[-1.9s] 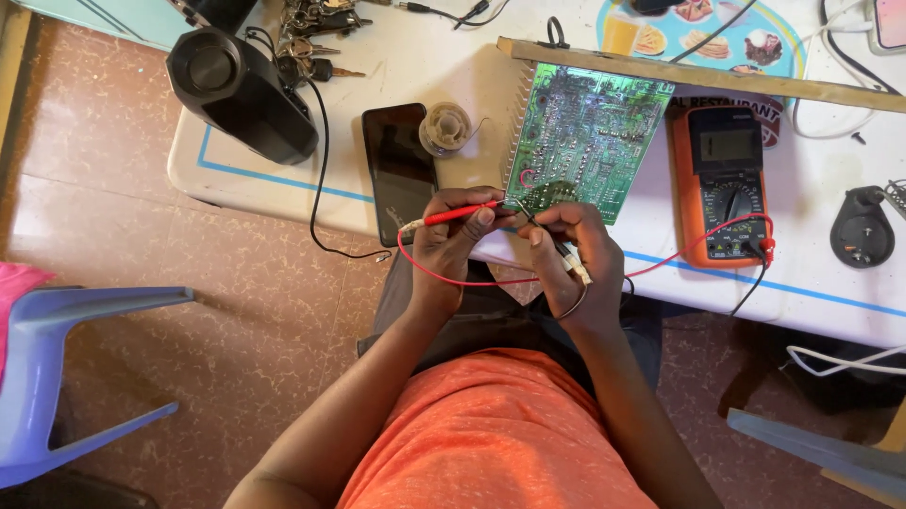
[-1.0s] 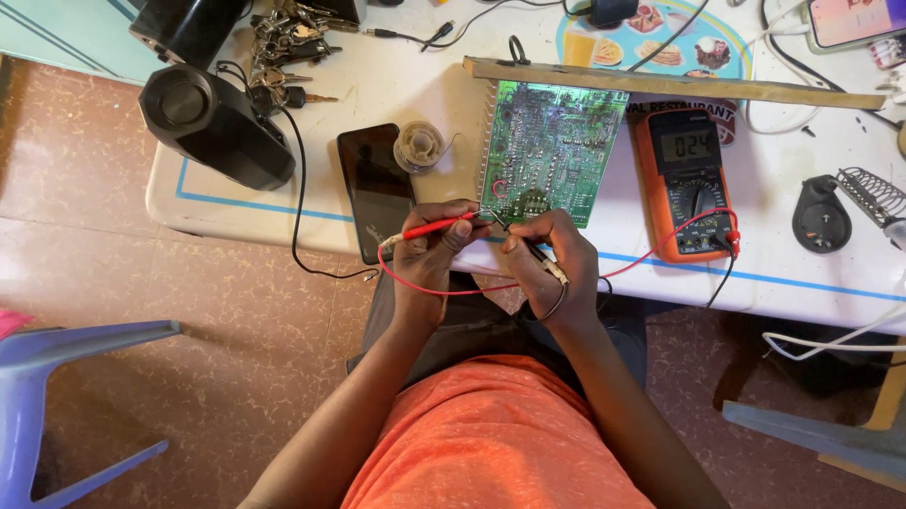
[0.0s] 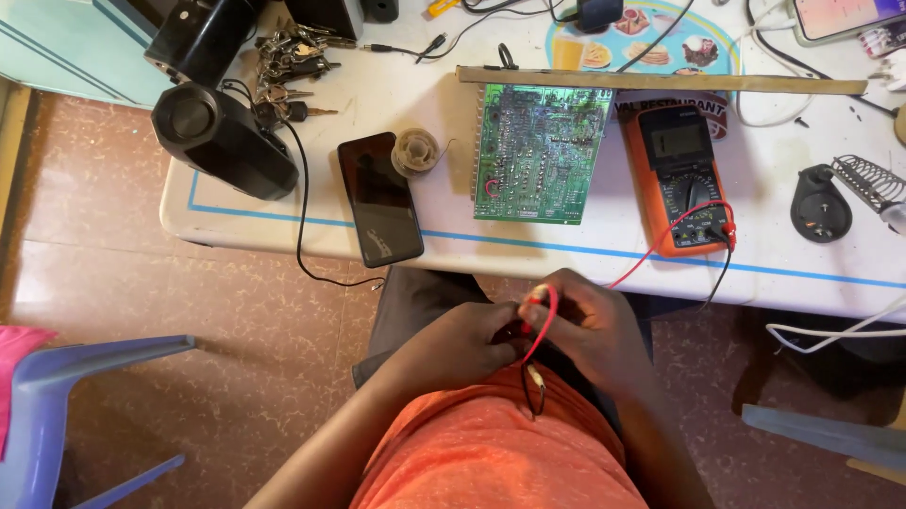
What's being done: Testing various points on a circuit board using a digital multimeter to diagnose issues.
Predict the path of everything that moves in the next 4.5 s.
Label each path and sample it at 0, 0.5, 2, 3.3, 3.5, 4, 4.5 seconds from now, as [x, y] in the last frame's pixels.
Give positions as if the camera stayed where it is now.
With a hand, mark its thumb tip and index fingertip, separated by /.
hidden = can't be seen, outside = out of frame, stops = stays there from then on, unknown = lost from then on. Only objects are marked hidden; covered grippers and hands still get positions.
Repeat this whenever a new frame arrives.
red multimeter probe: [534, 305] [692, 140] [584, 156] [511, 149] [498, 148] stops
black multimeter probe: [521, 348] [403, 161] [501, 139] [594, 162] [588, 171] [571, 159] [572, 157]
left hand: [515, 348]/[526, 335] [415, 157]/[413, 171] [524, 127]/[517, 128] [536, 126]/[548, 106] [521, 129]/[506, 129] [525, 122]/[514, 127] [527, 125]/[519, 136]
right hand: [521, 310]/[532, 306] [712, 150]/[694, 126] [588, 152]/[584, 143] [596, 152]/[614, 161] [588, 153]/[593, 144] [577, 151]/[576, 149] [577, 157]/[574, 151]

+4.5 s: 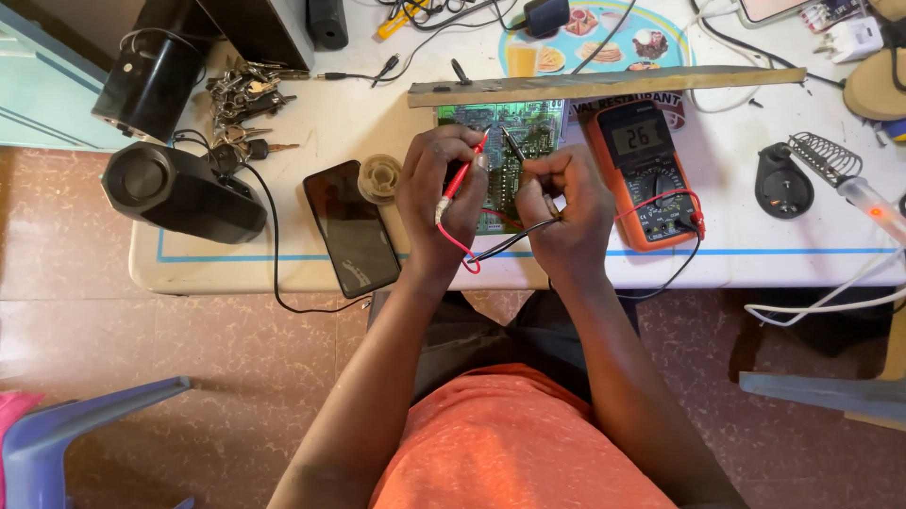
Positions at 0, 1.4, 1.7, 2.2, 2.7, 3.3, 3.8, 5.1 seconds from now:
left hand: [480, 151]/[473, 163] [474, 161]/[471, 172] [475, 160]/[471, 169] [491, 166]/[483, 173] [490, 163]/[483, 172] stops

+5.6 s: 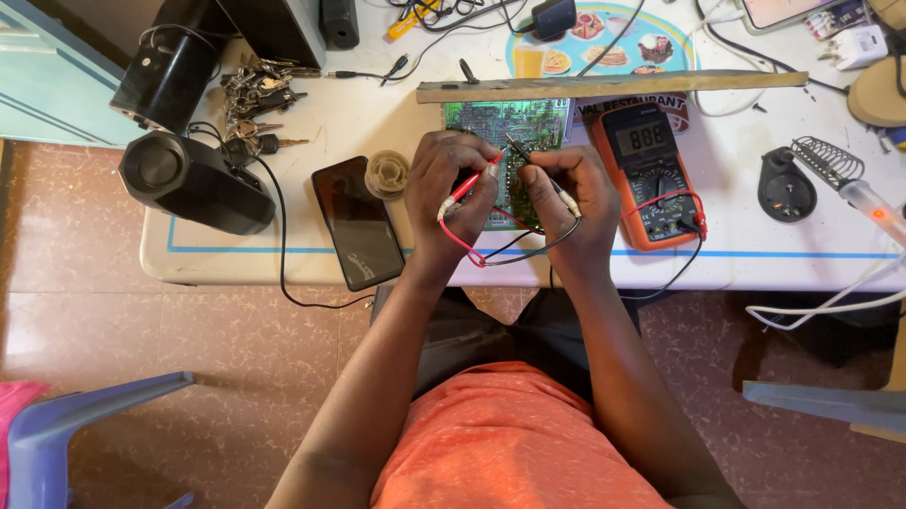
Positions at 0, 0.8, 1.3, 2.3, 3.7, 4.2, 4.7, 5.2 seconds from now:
red multimeter probe: [467, 185] [423, 283] [459, 266] [462, 271] [499, 204] [497, 193] stops
black multimeter probe: [545, 175] [571, 228] [569, 237] [571, 236] [599, 177] [575, 189] stops
left hand: [494, 160]/[487, 173] [439, 259]/[447, 259] [452, 256]/[457, 245] [458, 253]/[460, 247] [523, 178]/[525, 176] [523, 174]/[522, 170] [528, 173]/[528, 166] [531, 172]/[529, 165]
right hand: [534, 165]/[539, 158] [561, 222]/[560, 211] [563, 237]/[558, 221] [561, 230]/[558, 222] [601, 171]/[593, 164] [565, 187]/[570, 179] [564, 185]/[567, 178] [576, 172]/[570, 170]

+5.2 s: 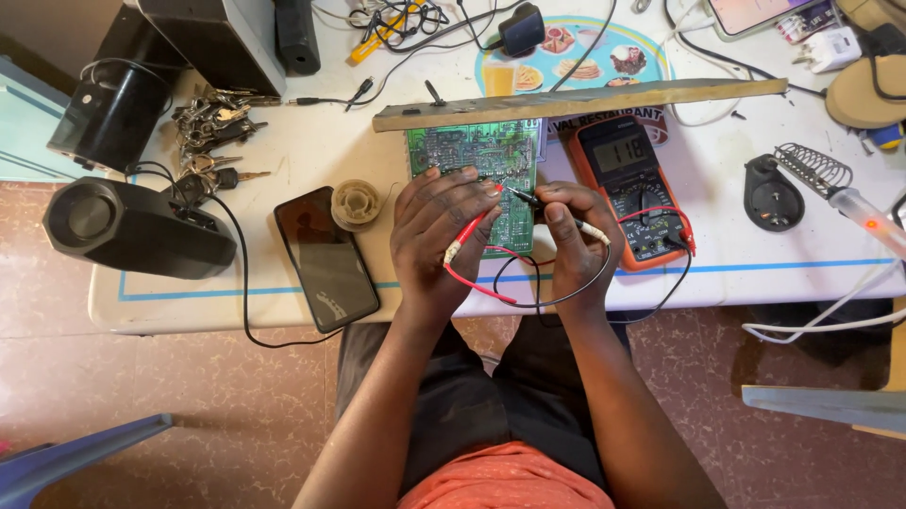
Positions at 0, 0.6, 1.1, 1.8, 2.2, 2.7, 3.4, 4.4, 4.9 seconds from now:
right hand: [555, 201]/[548, 198] [563, 197]/[550, 197] [585, 197]/[567, 200] [570, 206]/[552, 206] [560, 202]/[545, 204] [566, 202]/[557, 206] [556, 204]/[554, 197] [539, 213]/[544, 205] [545, 212]/[546, 205]

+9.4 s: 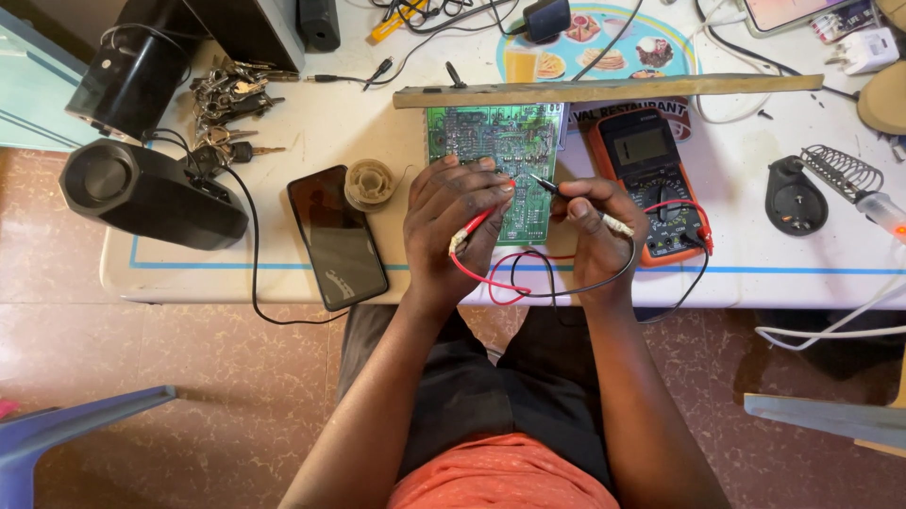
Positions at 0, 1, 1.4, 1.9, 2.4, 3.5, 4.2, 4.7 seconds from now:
red multimeter probe: [478, 219] [452, 266] [447, 264] [445, 265] [444, 267] [427, 266] stops
black multimeter probe: [582, 204] [559, 234] [552, 230] [547, 242] [547, 244] [543, 246] [542, 244] [536, 240]
left hand: [513, 195]/[514, 194] [486, 249]/[483, 242] [478, 249]/[478, 241] [480, 250]/[477, 240] [481, 253]/[477, 244] [464, 256]/[463, 248] stops
right hand: [576, 201]/[568, 191] [542, 229]/[554, 226] [537, 227]/[553, 224] [529, 234]/[545, 234] [531, 238]/[546, 235] [521, 243]/[538, 239] [524, 238]/[536, 235] [518, 239]/[530, 229]

